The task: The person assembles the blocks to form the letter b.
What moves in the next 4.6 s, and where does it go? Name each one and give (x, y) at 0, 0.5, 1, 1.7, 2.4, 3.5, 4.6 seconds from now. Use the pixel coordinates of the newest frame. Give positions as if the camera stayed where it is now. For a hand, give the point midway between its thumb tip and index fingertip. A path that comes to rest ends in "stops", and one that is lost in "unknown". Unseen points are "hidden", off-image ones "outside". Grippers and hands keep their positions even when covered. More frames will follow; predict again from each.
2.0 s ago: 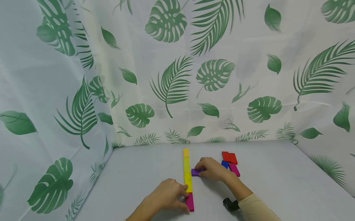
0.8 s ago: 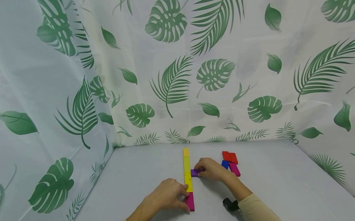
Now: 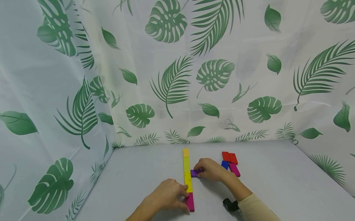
right hand: (201, 173) (201, 174) (201, 170) (211, 165) (218, 162) (226, 166) (222, 170)

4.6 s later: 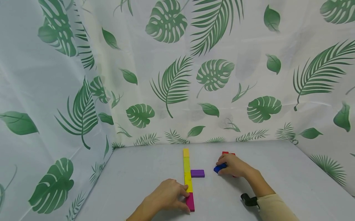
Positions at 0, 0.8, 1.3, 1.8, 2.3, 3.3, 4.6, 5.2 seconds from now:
blue block: (220, 168) (219, 168) (218, 169) (216, 170) (215, 173) (213, 175) (212, 176) (211, 177)
right hand: (222, 170) (221, 169) (220, 170) (220, 170) (219, 173) (217, 174) (214, 175) (214, 175)

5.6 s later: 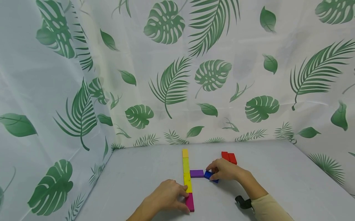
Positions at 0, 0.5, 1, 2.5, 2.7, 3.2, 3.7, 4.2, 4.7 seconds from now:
right hand: (213, 175) (213, 175) (213, 175) (213, 171) (215, 168) (218, 163) (223, 161) (226, 163) (231, 166)

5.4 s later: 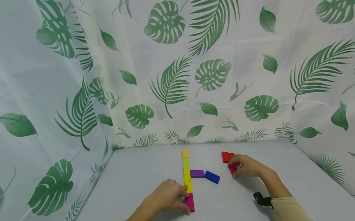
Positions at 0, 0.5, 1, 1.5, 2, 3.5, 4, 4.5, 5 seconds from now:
magenta block: (233, 170) (232, 170) (230, 173) (229, 177) (229, 180) (226, 186) (225, 187) stops
right hand: (235, 170) (235, 171) (234, 172) (234, 177) (235, 180) (232, 185) (231, 186) stops

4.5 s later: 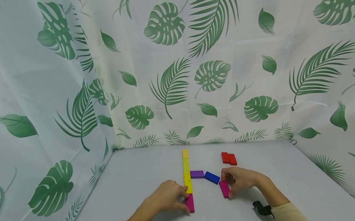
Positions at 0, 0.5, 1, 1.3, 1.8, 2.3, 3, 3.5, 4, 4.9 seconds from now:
right hand: (230, 187) (230, 188) (229, 188) (229, 188) (229, 188) (228, 188) (228, 189) (228, 189) (228, 189) (227, 181)

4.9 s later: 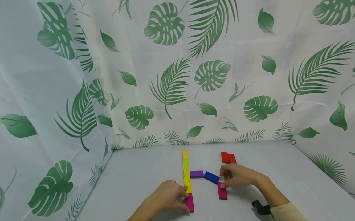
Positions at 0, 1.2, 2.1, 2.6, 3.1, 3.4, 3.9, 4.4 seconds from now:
red block: (232, 158) (232, 158) (232, 159) (232, 160) (232, 161) (232, 162) (233, 164) (232, 167)
right hand: (226, 181) (231, 157) (234, 159) (235, 160) (235, 160) (235, 161) (235, 164) (236, 168)

